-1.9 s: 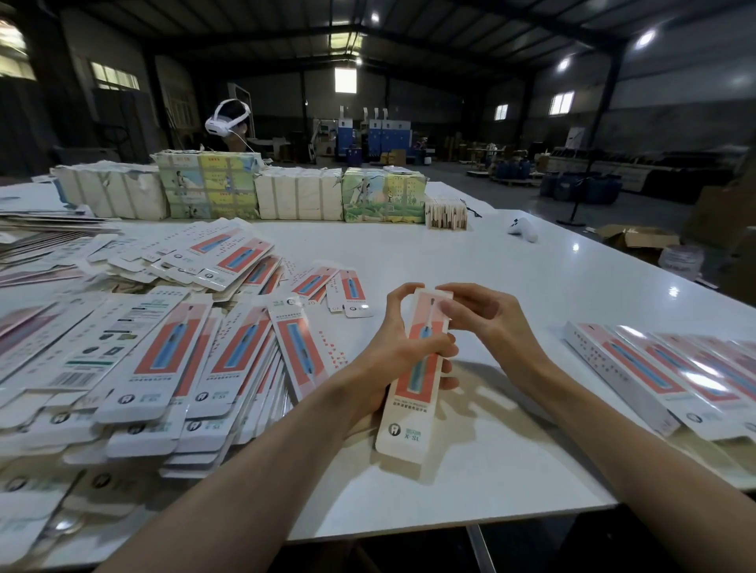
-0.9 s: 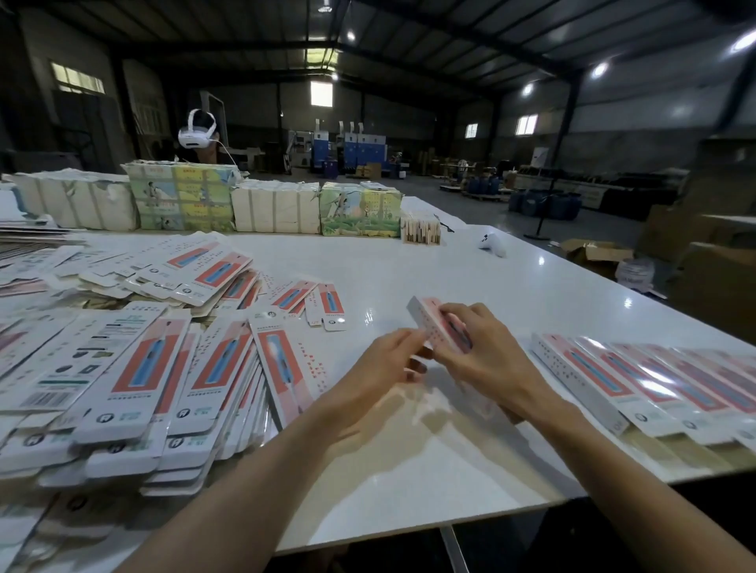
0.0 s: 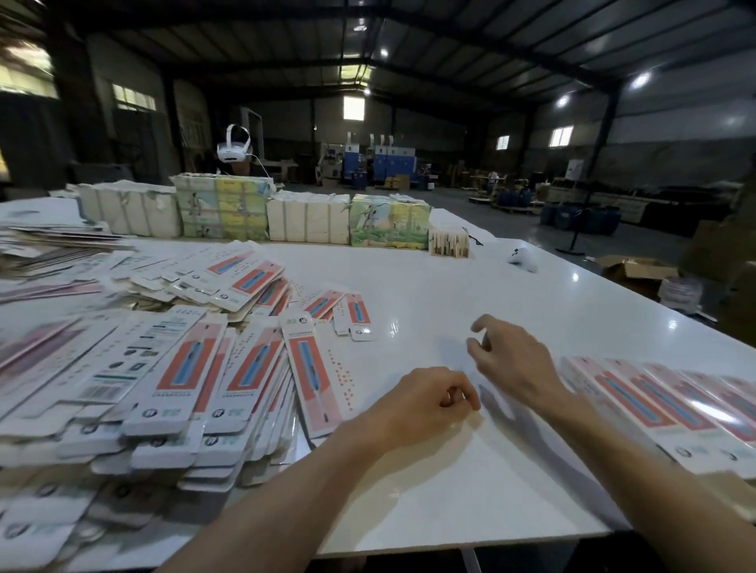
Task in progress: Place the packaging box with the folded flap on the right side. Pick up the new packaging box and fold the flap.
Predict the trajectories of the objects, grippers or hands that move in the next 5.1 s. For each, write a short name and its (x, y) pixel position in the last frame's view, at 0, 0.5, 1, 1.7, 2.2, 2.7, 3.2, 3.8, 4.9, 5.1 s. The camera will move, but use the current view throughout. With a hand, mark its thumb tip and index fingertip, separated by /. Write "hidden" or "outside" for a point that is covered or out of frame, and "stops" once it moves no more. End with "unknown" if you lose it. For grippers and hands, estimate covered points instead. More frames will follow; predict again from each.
white and pink toothbrush box: (315, 369) (315, 369) (340, 390) (436, 364) (424, 379) (422, 382) (405, 373) (417, 375) (418, 392) (419, 396)
left hand: (464, 400)/(475, 404) (355, 346)/(390, 340) (326, 407)/(365, 381) (449, 323)/(446, 322) (418, 319)/(425, 341) (407, 310)/(434, 341) (401, 310)/(426, 337) (442, 319)/(402, 283) (453, 365)/(424, 316) (455, 368)/(424, 314)
right hand: (470, 336)/(473, 326) (463, 348)/(452, 344) (462, 351)/(451, 345) (468, 331)/(456, 329) (430, 318)/(421, 298) (431, 312)/(430, 320) (420, 317)/(422, 302) (429, 309)/(436, 297) (447, 304)/(429, 317) (442, 315)/(432, 319)

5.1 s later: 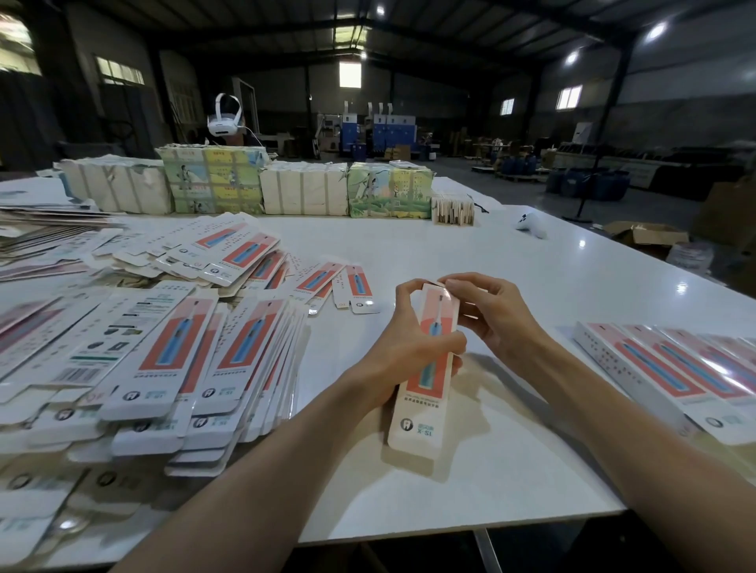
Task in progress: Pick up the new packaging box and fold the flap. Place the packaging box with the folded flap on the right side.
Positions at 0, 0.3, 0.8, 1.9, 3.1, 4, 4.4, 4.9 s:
white and pink toothbrush box: (426, 370) (427, 370) (421, 364) (429, 335) (654, 358) stops
white and pink toothbrush box: (244, 343) (244, 343) (244, 343) (244, 343) (244, 343) (244, 343) (248, 371) (363, 272)
left hand: (465, 340)/(430, 282) (465, 344)/(430, 275) (458, 329)/(423, 277) (414, 282)/(432, 294) (450, 357)/(475, 364) (269, 335)/(244, 312) (289, 354)/(273, 336) (352, 249)/(356, 239)
right hand: (450, 283)/(439, 287) (453, 285)/(440, 289) (442, 284)/(437, 275) (400, 336)/(419, 313) (467, 296)/(469, 298) (457, 319)/(447, 326) (456, 324)/(446, 330) (454, 318)/(444, 325)

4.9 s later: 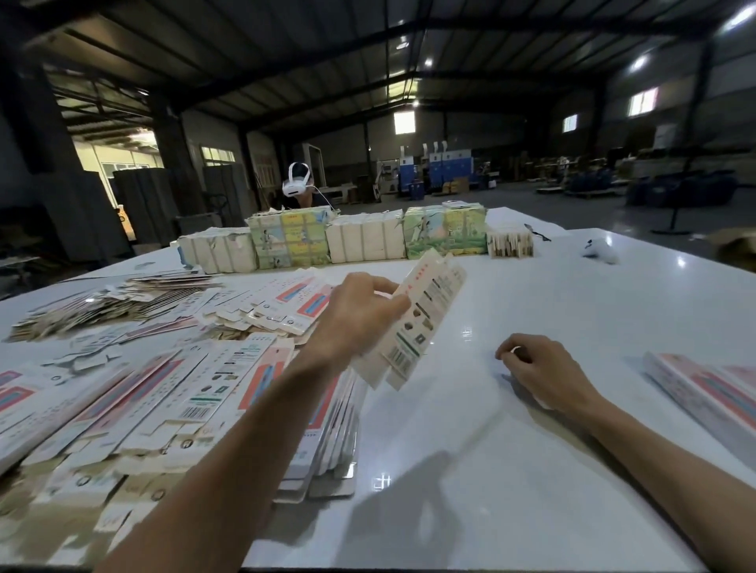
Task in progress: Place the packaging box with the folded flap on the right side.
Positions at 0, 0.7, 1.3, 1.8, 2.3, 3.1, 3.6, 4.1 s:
white and pink toothbrush box: (412, 319) (493, 375) (487, 377) (489, 376) (471, 366) (473, 389) (486, 397) (490, 395)
left hand: (401, 300)/(405, 290) (497, 324)/(465, 307) (457, 321)/(491, 344) (474, 319)/(508, 349) (452, 321)/(490, 341) (505, 364)/(457, 309) (526, 378)/(487, 324) (526, 377)/(477, 311)
right hand: (509, 356)/(499, 364) (511, 330)/(497, 341) (488, 324)/(485, 307) (505, 307)/(494, 316) (483, 318)/(489, 298) (485, 321)/(483, 316) (507, 319)/(495, 316) (508, 313)/(495, 313)

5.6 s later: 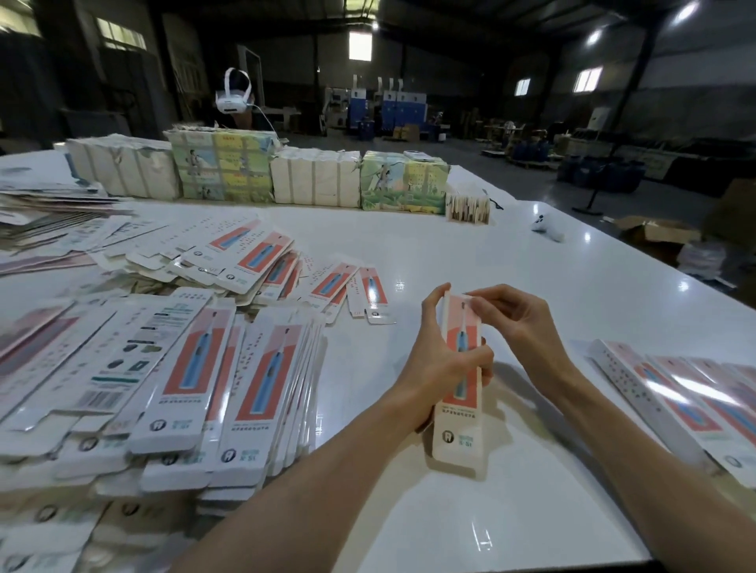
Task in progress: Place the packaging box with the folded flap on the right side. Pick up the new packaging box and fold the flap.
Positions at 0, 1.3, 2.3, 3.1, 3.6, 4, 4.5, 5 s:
white and pink toothbrush box: (459, 378) (590, 367) (682, 399) stops
white and pink toothbrush box: (262, 384) (262, 384) (262, 384) (284, 401) (406, 311) (460, 367) (457, 370) (455, 372)
left hand: (489, 358)/(453, 287) (514, 395)/(498, 379) (306, 347)/(267, 339) (324, 353)/(280, 312) (407, 252)/(393, 281) (453, 307)/(461, 329) (418, 285)/(463, 325) (462, 293)/(477, 338)
right hand: (476, 300)/(469, 300) (577, 366)/(584, 359) (475, 334)/(475, 345) (474, 334)/(472, 345) (469, 336)/(467, 348) (492, 300)/(482, 293) (457, 310)/(454, 303) (475, 303)/(470, 307)

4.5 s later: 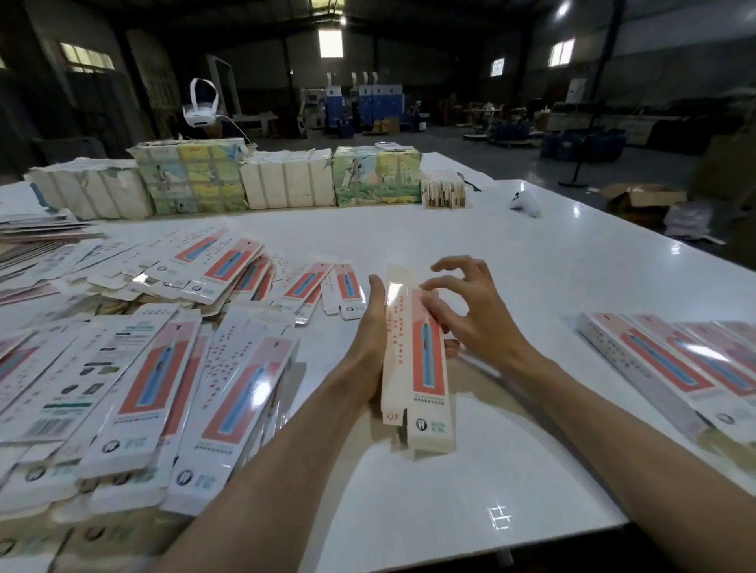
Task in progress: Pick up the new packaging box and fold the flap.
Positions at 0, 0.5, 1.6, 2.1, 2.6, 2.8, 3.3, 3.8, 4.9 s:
white and pink toothbrush box: (419, 358) (414, 360) (425, 351) (423, 366) (424, 365) (426, 365) (425, 366) (414, 362) (556, 323)
left hand: (383, 276)/(430, 313) (426, 281)/(447, 323) (462, 317)/(410, 266) (465, 339)/(433, 286) (464, 340)/(431, 282) (465, 343)/(429, 277) (466, 342)/(431, 273) (453, 332)/(418, 273) (471, 357)/(482, 353)
right hand: (426, 298)/(424, 291) (439, 288)/(436, 294) (438, 285)/(430, 275) (455, 280)/(443, 272) (456, 275)/(440, 278) (456, 282)/(443, 280) (454, 280)/(438, 280) (440, 288)/(434, 282) (528, 331)/(534, 298)

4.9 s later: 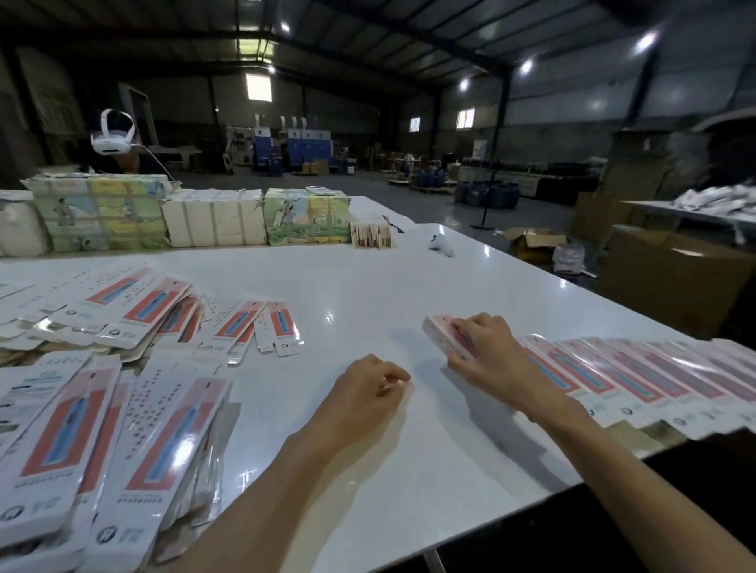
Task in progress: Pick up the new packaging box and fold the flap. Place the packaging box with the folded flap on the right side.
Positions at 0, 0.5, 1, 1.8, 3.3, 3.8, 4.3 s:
white and pink toothbrush box: (463, 345) (533, 373) stops
white and pink toothbrush box: (159, 447) (159, 447) (159, 447) (182, 457) (368, 384) (365, 377) (380, 376)
left hand: (399, 382)/(409, 377) (401, 386)/(413, 383) (376, 366)/(385, 358) (232, 405)/(189, 382) (371, 310)/(397, 346) (351, 326)/(375, 348) (402, 332)/(363, 294)
right hand: (446, 354)/(448, 326) (469, 346)/(476, 327) (405, 338)/(395, 340) (394, 346)/(384, 352) (384, 319)/(372, 321) (373, 315)/(378, 301) (378, 310)/(384, 302)

